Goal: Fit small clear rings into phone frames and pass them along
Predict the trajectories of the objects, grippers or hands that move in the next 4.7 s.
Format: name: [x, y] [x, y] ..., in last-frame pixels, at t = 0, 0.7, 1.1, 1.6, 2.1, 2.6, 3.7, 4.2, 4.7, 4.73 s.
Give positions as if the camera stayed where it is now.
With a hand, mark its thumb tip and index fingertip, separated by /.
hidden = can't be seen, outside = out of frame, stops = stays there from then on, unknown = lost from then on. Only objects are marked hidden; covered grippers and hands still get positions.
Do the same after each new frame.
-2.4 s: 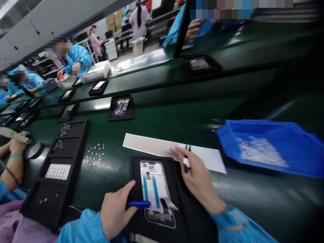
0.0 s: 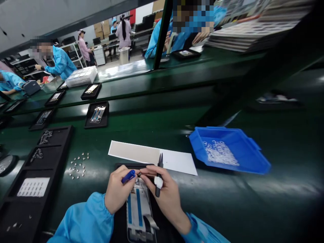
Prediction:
blue pen-like tool with cream tip: [129, 177] [108, 182] [111, 171] [115, 176] [116, 178] [117, 180] [116, 181] [118, 176] [119, 169] [120, 169]
black tweezers with white tape: [159, 177] [151, 174] [152, 171] [159, 174] [159, 175] [158, 175] [161, 176] [163, 175] [237, 152] [236, 152]
left hand: [135, 174]/[141, 172] [111, 172]/[127, 188] [122, 165]/[124, 176] [128, 172]/[126, 173] [129, 174]/[129, 176] [129, 175]/[130, 177] [129, 176]/[130, 178] [131, 174]/[129, 175] [130, 171]/[125, 164] [130, 171]/[126, 164]
right hand: [143, 175]/[146, 168] [138, 180]/[140, 168] [141, 175]/[142, 166] [143, 172]/[146, 167] [144, 173]/[147, 167] [142, 177]/[146, 168] [146, 175]/[149, 169] [149, 176]/[151, 170] [216, 151]/[220, 144] [219, 152]/[220, 145]

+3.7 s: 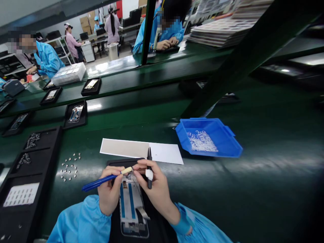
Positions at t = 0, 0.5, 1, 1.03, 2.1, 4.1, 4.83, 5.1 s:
blue pen-like tool with cream tip: [107, 179] [108, 174] [110, 166] [111, 166] [120, 169] [135, 186] [116, 174] [115, 173]
black tweezers with white tape: [149, 169] [151, 169] [216, 140] [214, 140] [144, 164] [157, 168] [150, 170] [150, 169]
left hand: [119, 173]/[120, 175] [121, 170]/[119, 172] [121, 168]/[116, 161] [121, 168]/[117, 161] [129, 168]/[131, 166] [126, 178]/[130, 172] [114, 167]/[121, 164] [114, 166]/[120, 164]
right hand: [136, 170]/[138, 163] [138, 171]/[140, 165] [198, 140]/[201, 134] [200, 141]/[201, 134] [146, 170]/[136, 165] [141, 165]/[142, 163] [139, 167]/[140, 171] [139, 166]/[139, 170]

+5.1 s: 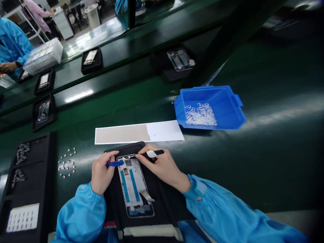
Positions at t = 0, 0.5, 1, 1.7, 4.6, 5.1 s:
blue pen-like tool with cream tip: [114, 163] [114, 164] [114, 163] [102, 189] [146, 81] [113, 132]
black tray with phone frame: [177, 61] [177, 61] [177, 61] [177, 61] [172, 56] [157, 92]
left hand: [111, 156]/[118, 153] [112, 157]/[118, 153] [112, 157]/[118, 153] [104, 177]/[107, 169] [146, 87]/[140, 84] [115, 134]/[116, 129]

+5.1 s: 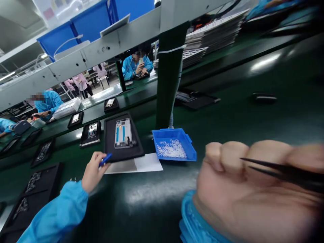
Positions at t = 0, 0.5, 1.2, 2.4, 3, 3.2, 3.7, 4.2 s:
blue pen-like tool with cream tip: [105, 160] outside outside [78, 182] [84, 185] [99, 195] [71, 201] [81, 197]
black tweezers with white tape: hidden [150, 165] [128, 174] [125, 176] [116, 184] [114, 186] [119, 182] [118, 183]
black tray with phone frame: [122, 136] [127, 216] [120, 224] [123, 227] stops
left hand: [107, 162]/[108, 158] outside outside/[117, 234] [76, 187]/[76, 183] [88, 188]/[90, 187] [101, 191]/[103, 190] [68, 195]/[92, 198] [82, 186]/[96, 197]

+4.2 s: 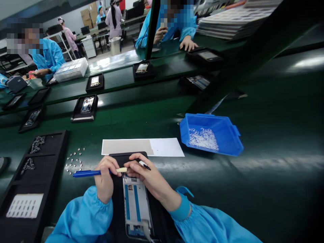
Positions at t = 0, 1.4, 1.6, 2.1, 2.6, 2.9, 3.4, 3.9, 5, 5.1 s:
blue pen-like tool with cream tip: [99, 173] [108, 166] [108, 166] [112, 161] [106, 164] [107, 171] [113, 160] [111, 164] [127, 167] [128, 168]
black tweezers with white tape: [142, 164] [151, 164] [151, 164] [150, 162] [149, 163] [149, 162] [158, 159] [217, 135] [149, 165] [149, 165]
left hand: [101, 162]/[115, 174] [120, 160]/[119, 164] [120, 161]/[118, 164] [120, 159]/[117, 159] [117, 160]/[112, 161] [120, 165]/[115, 167] [119, 158]/[112, 157] [124, 163]/[115, 160] [138, 169]/[135, 166] [139, 170]/[137, 167]
right hand: [129, 164]/[131, 160] [137, 161]/[141, 157] [138, 162]/[141, 157] [139, 164]/[143, 153] [137, 164]/[141, 152] [137, 163]/[140, 152] [149, 157]/[154, 150] [197, 138]/[197, 130] [148, 169]/[142, 164] [148, 169]/[141, 164]

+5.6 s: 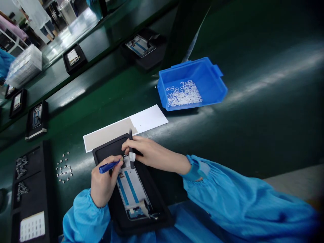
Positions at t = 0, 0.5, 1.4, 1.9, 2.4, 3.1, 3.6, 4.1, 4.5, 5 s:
blue pen-like tool with cream tip: [110, 165] [110, 166] [118, 165] [90, 164] [125, 172] [123, 182] [122, 180] [122, 180] [121, 179] [102, 205]
black tweezers with white tape: [132, 149] [132, 149] [132, 150] [130, 151] [149, 140] [141, 151] [137, 156] [136, 159] [136, 166] [149, 147]
left hand: [121, 161]/[120, 160] [121, 162]/[119, 159] [124, 161]/[124, 158] [100, 159]/[99, 160] [115, 166]/[121, 160] [111, 169]/[118, 169] [111, 168]/[117, 169] [111, 168]/[117, 169] [110, 168]/[117, 170] [99, 189]/[97, 176]
right hand: [132, 153]/[124, 153] [132, 153]/[124, 152] [132, 153]/[123, 152] [132, 154]/[122, 152] [139, 138]/[129, 135] [128, 154]/[130, 156] [126, 158]/[128, 160] [126, 160]/[128, 162] [126, 166]/[125, 168] [136, 145]/[132, 143]

